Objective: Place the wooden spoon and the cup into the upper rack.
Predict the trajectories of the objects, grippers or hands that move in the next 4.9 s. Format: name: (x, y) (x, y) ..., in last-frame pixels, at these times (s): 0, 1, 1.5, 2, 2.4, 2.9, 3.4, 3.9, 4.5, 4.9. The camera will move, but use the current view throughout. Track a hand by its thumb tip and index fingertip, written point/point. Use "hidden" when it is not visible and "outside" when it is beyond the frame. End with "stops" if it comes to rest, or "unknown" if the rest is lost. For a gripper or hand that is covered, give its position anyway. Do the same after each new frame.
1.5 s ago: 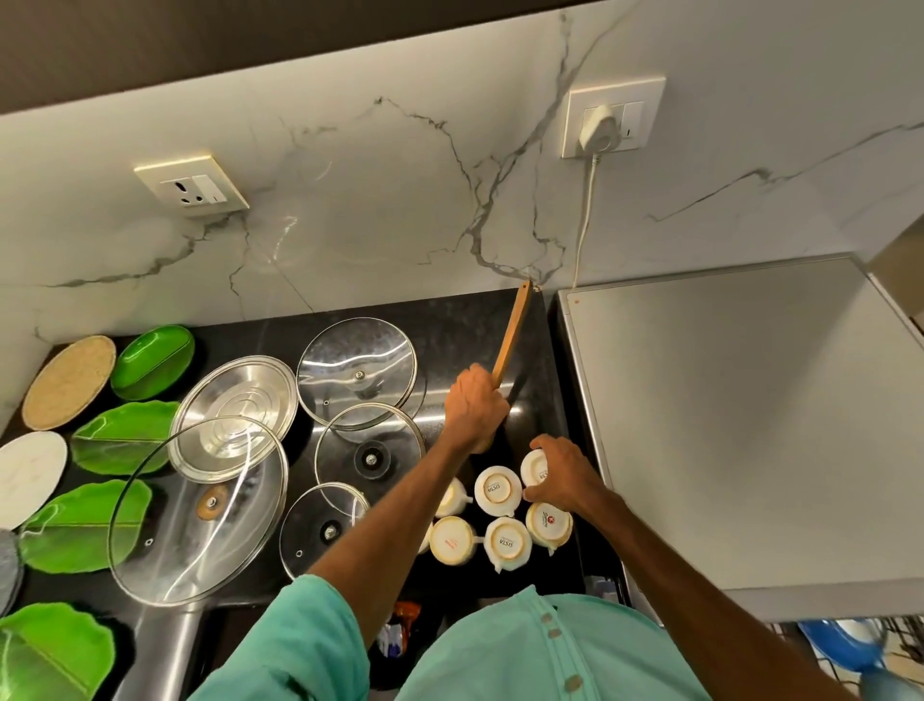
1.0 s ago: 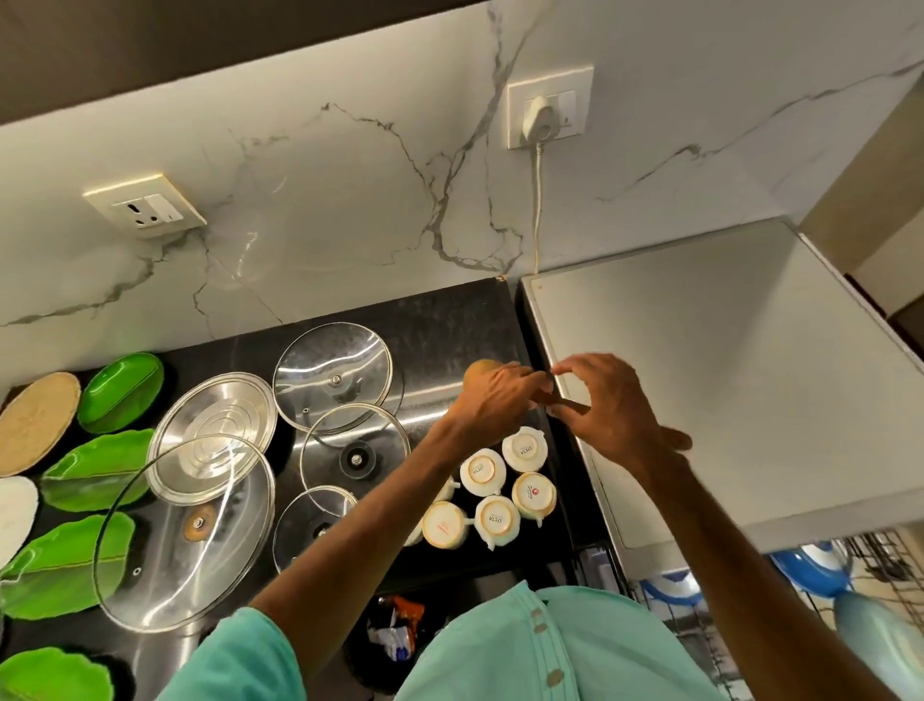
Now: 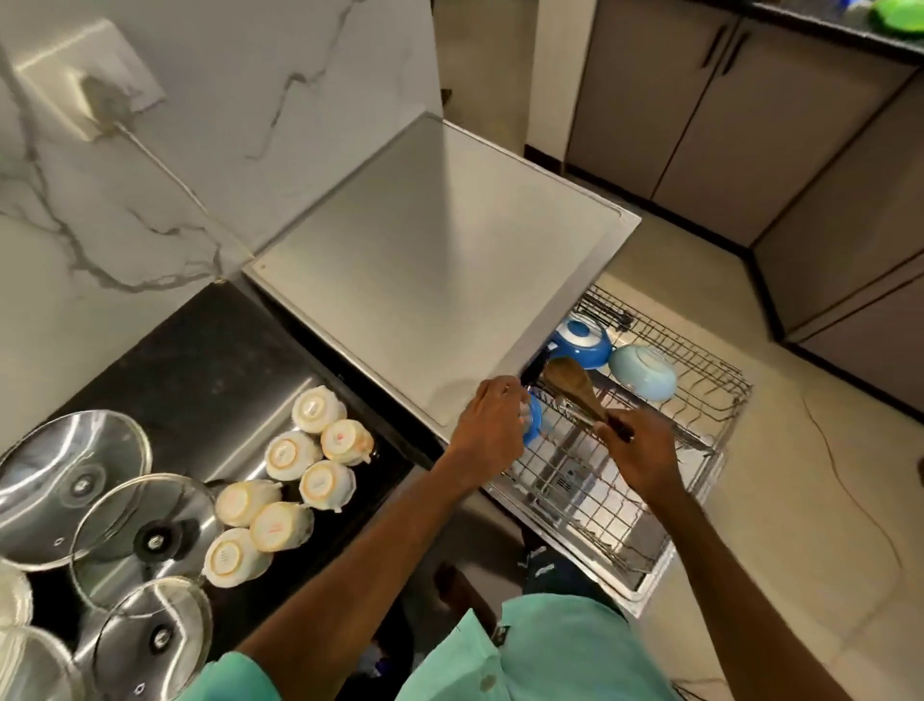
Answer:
white cup with dark print: (318, 409) (318, 409) (318, 409) (318, 409) (318, 409) (329, 409) (331, 387) (552, 422) (558, 436) (558, 435)
white cup with orange print: (346, 441) (346, 441) (346, 441) (346, 441) (346, 441) (355, 439) (416, 416) (609, 434) (619, 461) (619, 455)
left hand: (516, 426)/(526, 395) (565, 424)/(563, 412) (555, 415)/(555, 405) (492, 414)/(494, 407) (299, 453)/(305, 433) (320, 445)/(324, 389) (335, 409)/(320, 359) (569, 443)/(553, 393) (569, 451)/(560, 418) (566, 445)/(555, 413)
right hand: (598, 426)/(599, 423) (592, 404)/(593, 398) (581, 412)/(575, 397) (500, 416)/(498, 407) (353, 452)/(342, 412) (352, 463)/(327, 422) (403, 447)/(398, 394) (602, 463)/(606, 419) (611, 481)/(619, 442) (612, 475)/(618, 438)

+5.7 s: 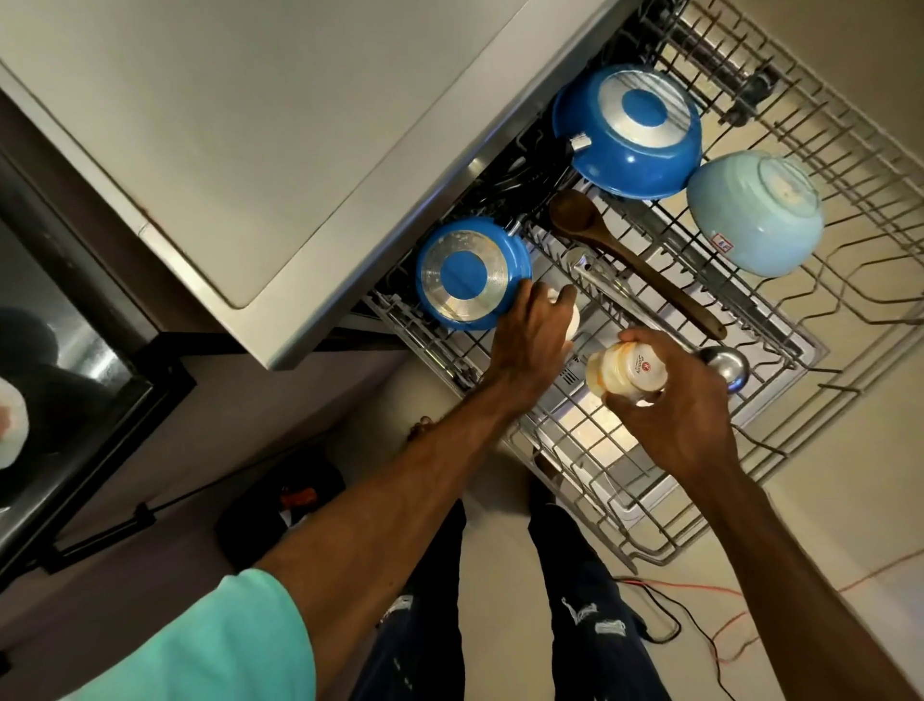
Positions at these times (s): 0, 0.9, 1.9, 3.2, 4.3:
white cup with orange print: (625, 371) (614, 374) (586, 360) (572, 369) (572, 371)
left hand: (573, 350)/(561, 290) (553, 344)/(572, 280) (530, 355)/(535, 325) (540, 348)/(559, 291) (527, 360)/(546, 286)
right hand: (601, 399)/(625, 338) (596, 402)/(617, 338) (572, 390)/(600, 333) (548, 392)/(584, 343) (544, 399)/(590, 338)

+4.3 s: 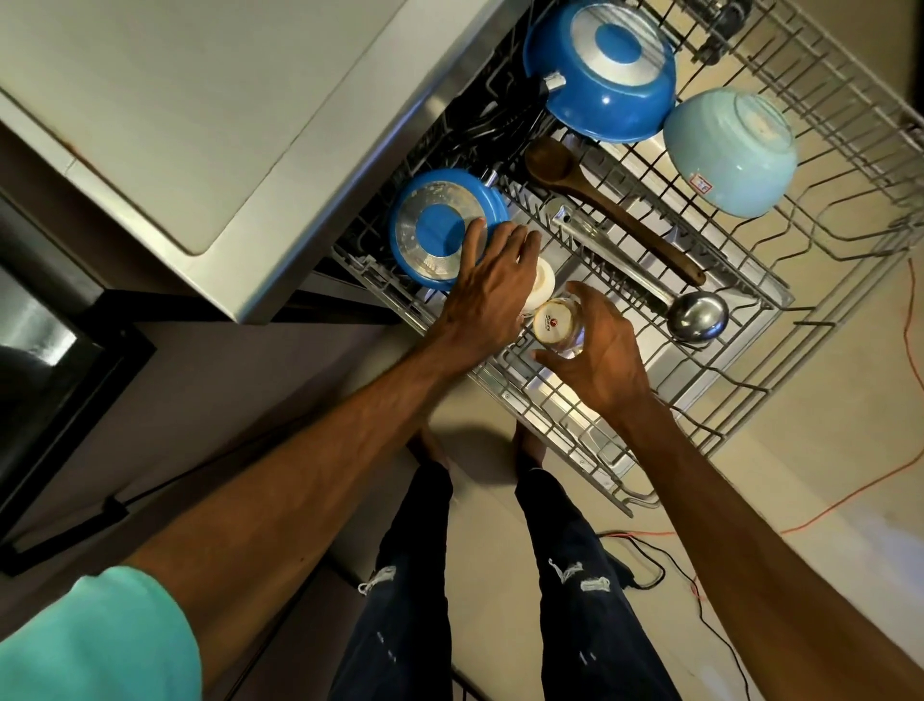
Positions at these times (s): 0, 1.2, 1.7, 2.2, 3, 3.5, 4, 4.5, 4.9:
white patterned cup: hidden outside outside outside (674, 401) (650, 358) (640, 353) (637, 365) (632, 369)
white cup with pink print: hidden outside outside (11, 347) (754, 412) (717, 413) (707, 413) (645, 408) (635, 404)
left hand: (511, 315)/(526, 236) outside outside outside (681, 443)/(676, 335) (640, 387)/(655, 319) (635, 382)/(637, 324) (614, 391)/(626, 337) (612, 391)/(620, 338)
right hand: (531, 354)/(574, 288) outside outside outside (730, 449)/(796, 392) (694, 425)/(754, 379) (686, 431)/(736, 384) (642, 434)/(673, 394) (625, 434)/(659, 386)

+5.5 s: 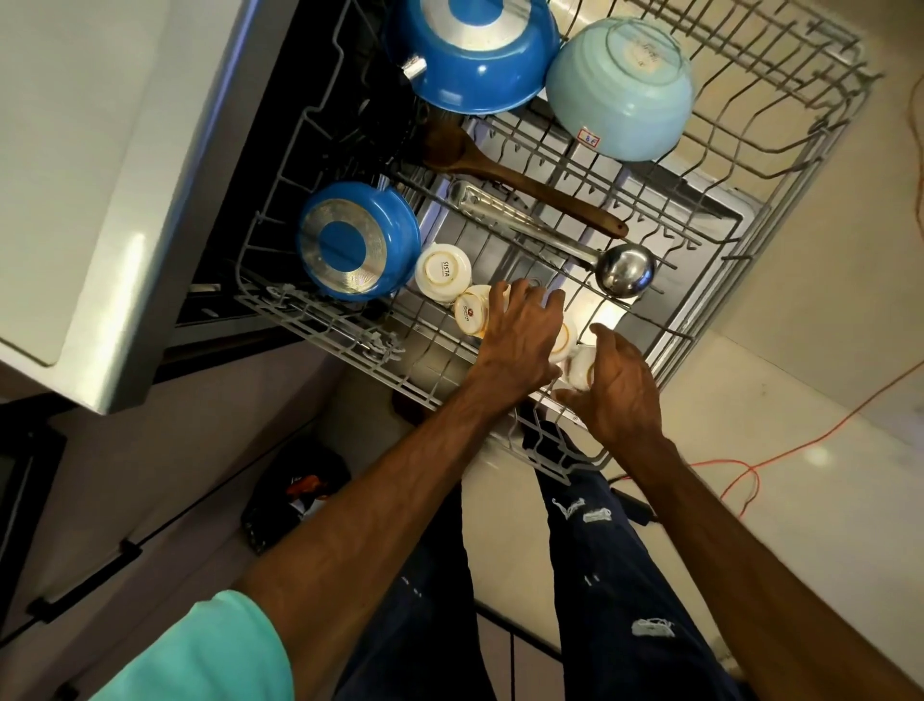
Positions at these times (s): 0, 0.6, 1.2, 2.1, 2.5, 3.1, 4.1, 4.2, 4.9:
white floral cup: outside outside outside outside outside (115, 460) (443, 190) stops
white cup with yellow ring: outside outside outside outside outside (246, 472) (527, 214) (518, 209) (478, 210)
left hand: (559, 367)/(551, 295) (444, 413)/(429, 334) outside outside outside (134, 561)/outside (445, 213)/(414, 157) (446, 212)/(416, 155) unknown
right hand: (554, 396)/(592, 336) (469, 431)/(510, 347) outside outside outside (197, 564)/(242, 423) (489, 237)/(536, 196) (484, 237)/(527, 193) (472, 248)/(486, 179)

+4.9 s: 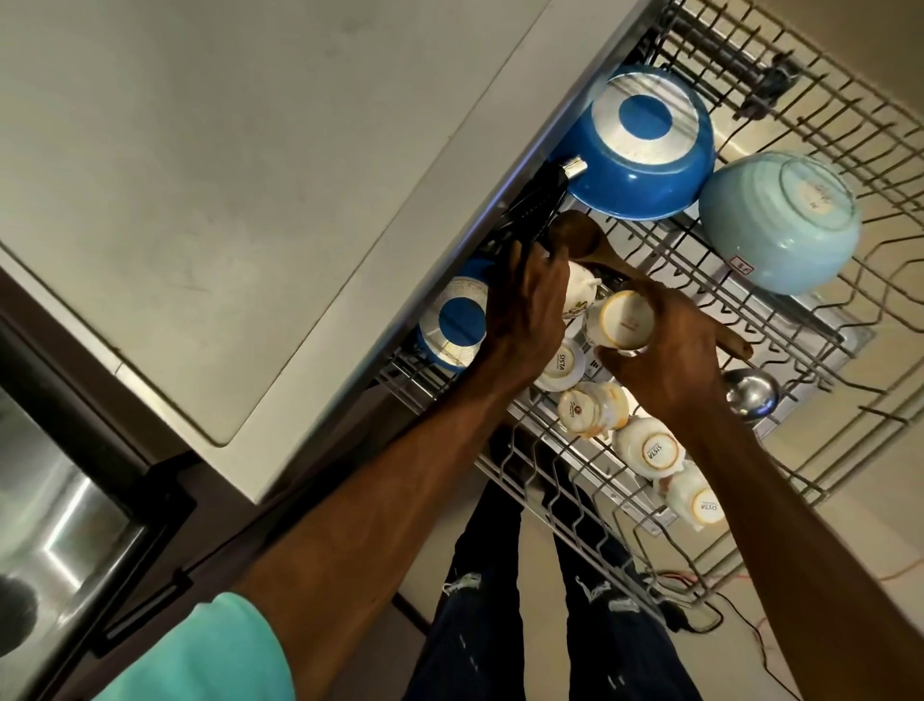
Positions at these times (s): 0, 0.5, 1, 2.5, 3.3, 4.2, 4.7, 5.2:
white cup with yellow ring: (619, 321) (603, 336) (605, 341) (608, 333) stops
white patterned cup: hidden hidden hidden outside (390, 595) (662, 369) stops
right hand: (600, 353)/(629, 288) (594, 367)/(612, 299) (592, 381)/(630, 310) outside outside/(422, 561) (640, 410)/(684, 368) (656, 413)/(702, 360) (749, 498)/(771, 466)

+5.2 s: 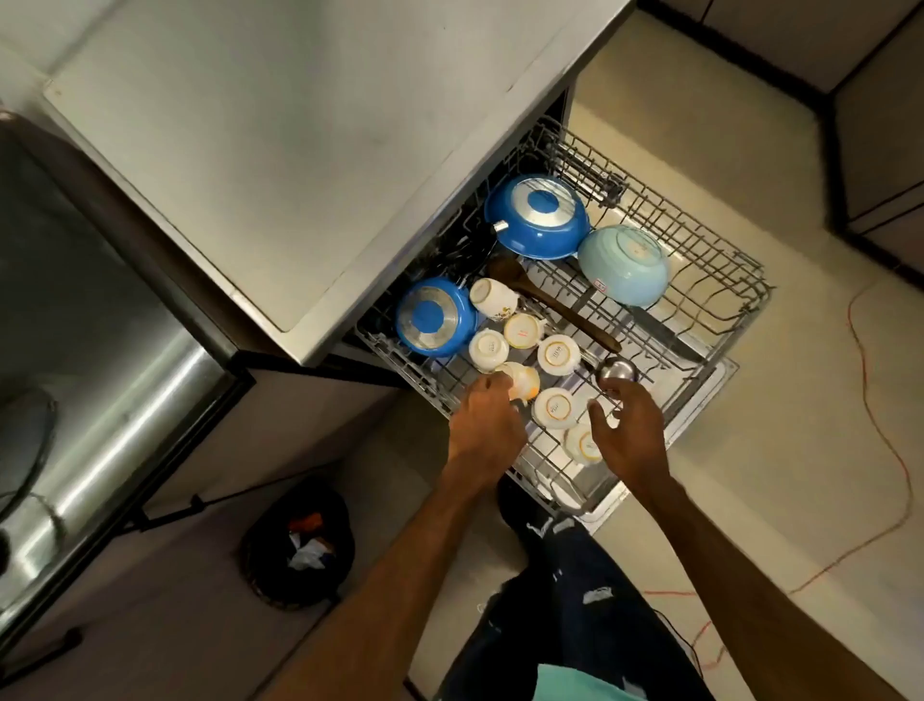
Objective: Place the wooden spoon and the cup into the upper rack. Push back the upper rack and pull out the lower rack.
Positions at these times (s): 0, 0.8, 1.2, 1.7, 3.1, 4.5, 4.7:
grey wire dishwasher rack: (563, 315) (563, 315) (563, 315) (561, 303) (477, 240) (415, 212) (415, 212)
left hand: (517, 409)/(511, 383) (660, 460)/(665, 469) (657, 419)/(671, 430) (654, 421)/(650, 420) (513, 302)/(510, 294) (483, 318)/(463, 281) (475, 305)/(456, 275)
right hand: (593, 405)/(605, 386) (677, 421)/(679, 406) (717, 370)/(711, 356) (701, 364)/(702, 357) (565, 228)/(552, 244) (512, 293)/(482, 261) (503, 287)/(475, 251)

